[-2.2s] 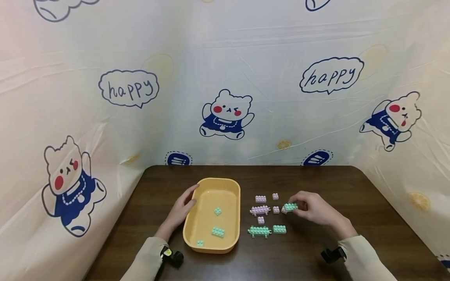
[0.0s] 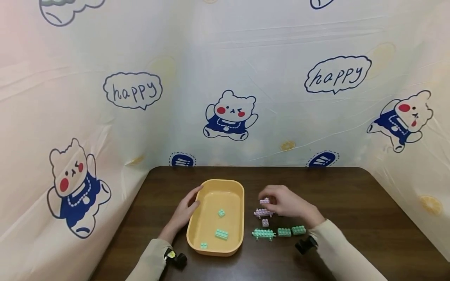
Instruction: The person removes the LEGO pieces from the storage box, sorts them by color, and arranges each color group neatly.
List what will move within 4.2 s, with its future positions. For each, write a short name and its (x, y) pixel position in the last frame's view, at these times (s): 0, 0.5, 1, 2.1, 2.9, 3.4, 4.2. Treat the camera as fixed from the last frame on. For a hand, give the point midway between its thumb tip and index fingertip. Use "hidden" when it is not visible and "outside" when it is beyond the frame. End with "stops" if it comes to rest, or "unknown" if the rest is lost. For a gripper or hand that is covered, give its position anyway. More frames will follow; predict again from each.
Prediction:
small square mint green brick: (221, 213) (221, 213) (221, 213) (220, 211) (221, 209) (234, 201) (253, 224)
right hand: (254, 204) (217, 202) (214, 206) (212, 213) (213, 212) (225, 203) (246, 226)

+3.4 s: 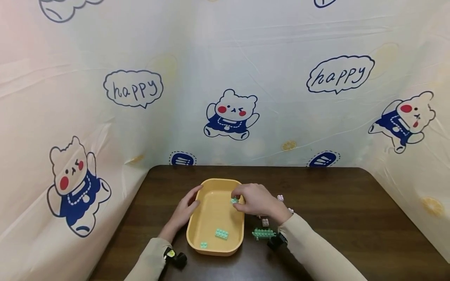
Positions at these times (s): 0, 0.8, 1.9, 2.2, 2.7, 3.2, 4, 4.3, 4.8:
small square mint green brick: (234, 201) (253, 224) (260, 245) stops
right hand: (226, 203) (246, 226) (252, 248) (252, 250) (252, 250) (236, 227) (206, 229) (207, 233) (210, 236)

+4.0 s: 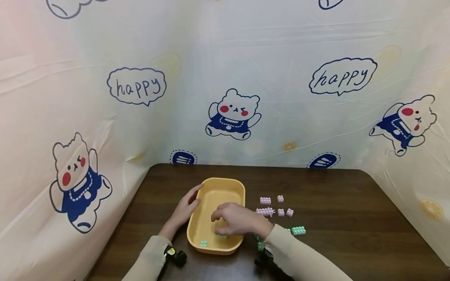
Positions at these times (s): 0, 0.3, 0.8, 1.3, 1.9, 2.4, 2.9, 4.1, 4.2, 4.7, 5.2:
long mint green brick: (221, 232) (221, 232) (220, 231) (220, 232) (221, 232) (221, 230) (224, 219) (253, 196) (256, 197) (268, 205) (274, 225)
right hand: (207, 228) (208, 232) (210, 235) (213, 236) (216, 235) (214, 232) (215, 221) (246, 197) (249, 198) (260, 207) (266, 225)

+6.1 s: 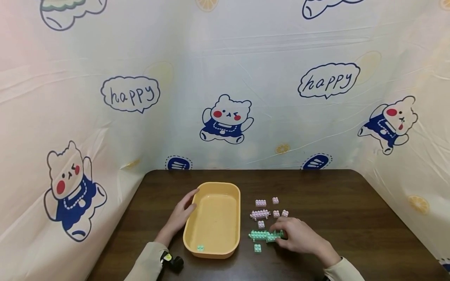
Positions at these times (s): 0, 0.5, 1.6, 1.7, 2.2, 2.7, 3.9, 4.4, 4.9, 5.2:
long mint green brick: (273, 237) (273, 238) (275, 246) stops
right hand: (267, 238) (267, 238) (267, 249) (267, 249) (267, 249) (268, 244) (209, 208) (198, 219) (192, 231) (192, 237)

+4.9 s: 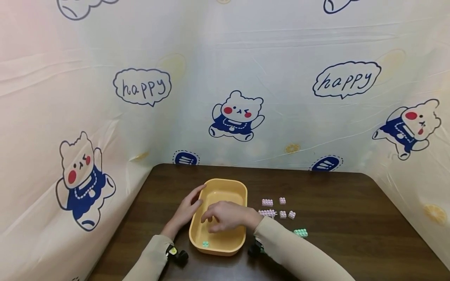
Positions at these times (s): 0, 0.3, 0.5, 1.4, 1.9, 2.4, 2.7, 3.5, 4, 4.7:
small square mint green brick: (205, 244) (205, 244) (205, 244) (205, 244) (206, 241) (224, 219) (239, 210) (275, 221) (285, 233) (289, 240)
right hand: (199, 227) (198, 234) (199, 236) (199, 246) (200, 242) (218, 221) (232, 213) (270, 224) (280, 235) (283, 243)

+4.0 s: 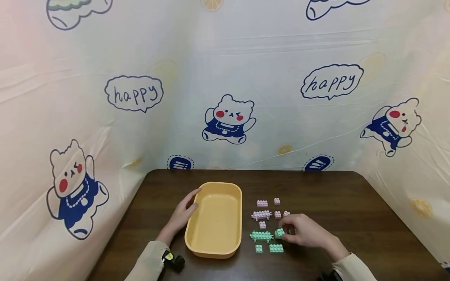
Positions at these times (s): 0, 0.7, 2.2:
small square mint green brick: (279, 233) (284, 240) (287, 245)
right hand: (275, 235) (278, 242) (281, 249)

